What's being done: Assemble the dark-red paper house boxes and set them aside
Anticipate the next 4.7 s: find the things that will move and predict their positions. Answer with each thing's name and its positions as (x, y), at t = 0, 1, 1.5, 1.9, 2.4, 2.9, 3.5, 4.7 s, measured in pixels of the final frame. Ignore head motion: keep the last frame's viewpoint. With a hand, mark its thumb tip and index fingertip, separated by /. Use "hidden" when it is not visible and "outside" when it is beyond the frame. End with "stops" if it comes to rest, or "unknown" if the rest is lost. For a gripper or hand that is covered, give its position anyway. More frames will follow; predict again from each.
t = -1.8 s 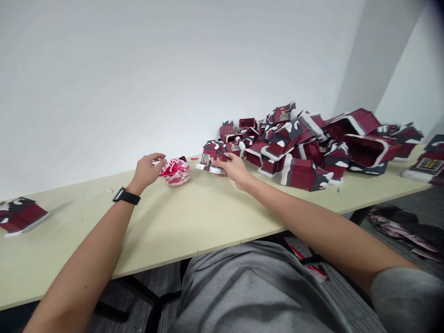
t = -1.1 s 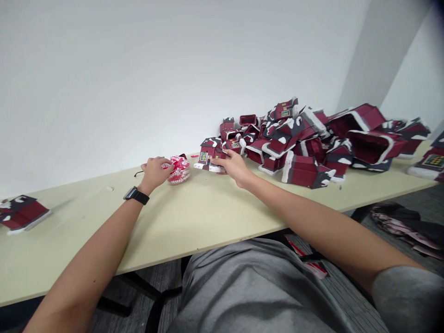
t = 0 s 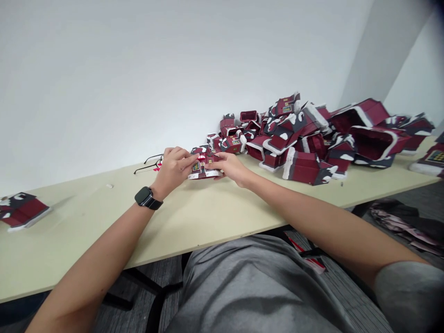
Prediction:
dark-red paper house box: (204, 164) (206, 165) (197, 173) (129, 205) (26, 222) (25, 210) stops
dark-red paper house box: (284, 134) (284, 134) (284, 134) (284, 134) (284, 134) (284, 134) (284, 132) (219, 173)
left hand: (196, 160)/(199, 160) (194, 164)/(198, 165) (196, 161)/(190, 158) (120, 195)/(118, 177) (30, 223)/(18, 207) (109, 173)/(104, 158) (173, 166)/(170, 167) (164, 184)/(161, 184)
right hand: (204, 166)/(206, 161) (204, 170)/(206, 164) (201, 172)/(202, 163) (206, 166)/(205, 164) (206, 168)/(206, 166) (222, 154)/(217, 150) (274, 128)/(275, 117) (220, 186)/(212, 152)

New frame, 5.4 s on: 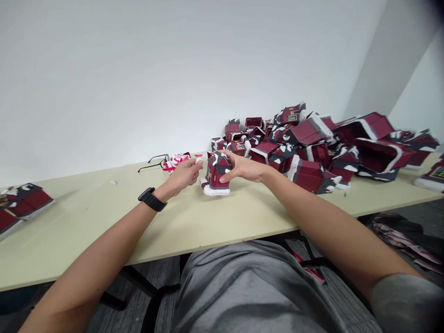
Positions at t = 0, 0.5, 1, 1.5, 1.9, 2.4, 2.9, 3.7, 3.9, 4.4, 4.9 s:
dark-red paper house box: (218, 174) (218, 173) (218, 174) (220, 174) (222, 173) (224, 173) (226, 174) (199, 188) (154, 198) (98, 205) (24, 213)
small red-and-white decoration: (200, 162) (203, 158) (205, 160) (210, 158) (211, 159) (212, 161) (216, 161) hidden hidden hidden hidden
left hand: (205, 161)/(200, 170) (204, 166)/(204, 163) (203, 165)/(207, 165) (206, 167)/(208, 163) (206, 168)/(208, 164) (206, 168)/(211, 165) (210, 167)/(216, 166) (202, 180)/(197, 169) (158, 188)/(156, 178) (74, 183)/(45, 168) (185, 159)/(185, 150)
right hand: (219, 182)/(212, 155) (218, 180)/(212, 158) (219, 178)/(212, 160) (220, 176)/(212, 162) (221, 175)/(214, 163) (221, 171)/(216, 162) (227, 169)/(217, 162) (199, 191)/(205, 157) (204, 178)/(211, 156) (209, 177)/(209, 175) (232, 162)/(227, 159)

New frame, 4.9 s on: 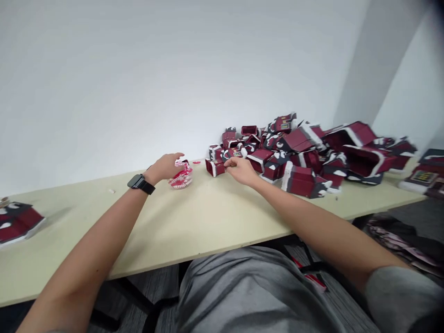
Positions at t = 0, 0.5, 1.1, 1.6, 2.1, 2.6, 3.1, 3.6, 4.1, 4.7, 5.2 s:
dark-red paper house box: hidden hidden hidden (278, 133) (229, 156) (220, 181) (221, 184) (216, 183) (217, 170) (218, 171) (216, 175)
small red-and-white decoration: hidden hidden hidden hidden hidden (197, 165) (201, 162) (204, 161) (208, 171) (208, 176) (206, 179)
left hand: (184, 167)/(184, 158) (182, 169)/(182, 170) (182, 167)/(183, 168) (180, 158)/(184, 160) (205, 159)/(192, 171) (203, 154)/(194, 170) (206, 157)/(200, 166) (207, 161)/(203, 164) (211, 169)/(208, 168) (211, 174)/(205, 176) (205, 179)/(202, 177)
right hand: (229, 169)/(225, 166) (263, 149)/(266, 134) (271, 146)/(273, 132) (288, 139)/(281, 124) (240, 154)/(236, 140) (224, 180)/(213, 168) (224, 179)/(219, 176) (215, 195)/(213, 165) (215, 187)/(216, 153) (216, 191)/(214, 157) (214, 195)/(211, 159)

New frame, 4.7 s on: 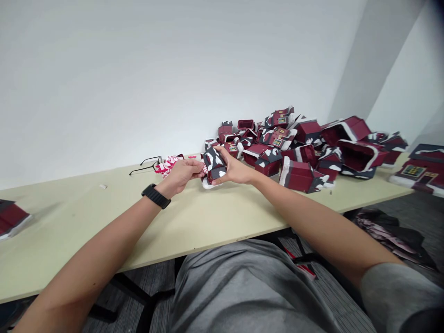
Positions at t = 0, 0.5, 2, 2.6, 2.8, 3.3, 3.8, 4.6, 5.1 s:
dark-red paper house box: (214, 166) (212, 170) (29, 199) stops
dark-red paper house box: (269, 162) (269, 162) (269, 162) (260, 169) (260, 167) (231, 169) (227, 169) (207, 178) (205, 181)
small red-and-white decoration: hidden hidden hidden hidden hidden (172, 161) (183, 159) (198, 180) (197, 179)
right hand: (212, 186)/(210, 151) (210, 190)/(207, 153) (206, 185)/(202, 174) (248, 153)/(247, 146) (250, 160)/(247, 152) (225, 167)/(221, 156) (220, 180)/(228, 146) (215, 193)/(203, 163) (214, 195)/(201, 162)

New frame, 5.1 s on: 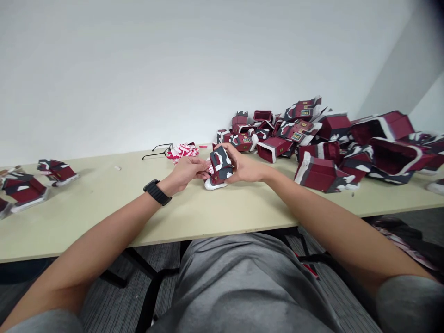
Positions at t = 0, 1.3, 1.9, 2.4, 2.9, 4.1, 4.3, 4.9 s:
dark-red paper house box: (219, 167) (193, 180) (63, 172) stops
dark-red paper house box: (220, 152) (220, 152) (220, 152) (220, 152) (219, 160) (233, 153) (233, 153) (227, 158)
small red-and-white decoration: hidden hidden hidden hidden hidden hidden (185, 149) (217, 149)
left hand: (215, 165)/(208, 170) (206, 170)/(204, 160) (88, 170)/(76, 160) (207, 154)/(209, 146) (217, 155)/(222, 155) (185, 154)/(179, 156) (185, 151)/(182, 153) (214, 158)/(215, 158)
right hand: (225, 184)/(214, 150) (208, 179)/(215, 143) (216, 169)/(214, 153) (234, 158)/(229, 154) (234, 152)/(235, 149) (231, 151)/(238, 141) (231, 151)/(238, 141) (224, 157)/(228, 148)

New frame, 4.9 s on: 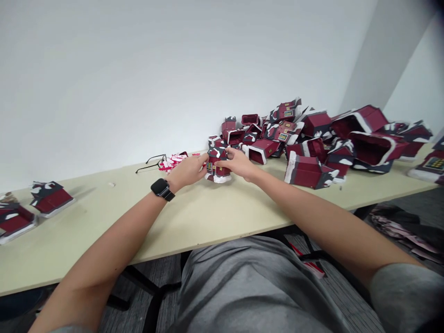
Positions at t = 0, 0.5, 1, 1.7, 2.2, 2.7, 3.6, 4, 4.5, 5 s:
small red-and-white decoration: (207, 157) (212, 161) (215, 163) (216, 160) (218, 159) (218, 160) (218, 156) (217, 156) hidden hidden
left hand: (206, 167)/(206, 166) (208, 163)/(212, 161) (205, 163)/(212, 163) (203, 162)/(215, 161) (212, 163)/(216, 163) (210, 164)/(216, 163) (209, 159)/(218, 157) (213, 154)/(211, 150) (216, 158)/(218, 156) (215, 163)/(215, 152)

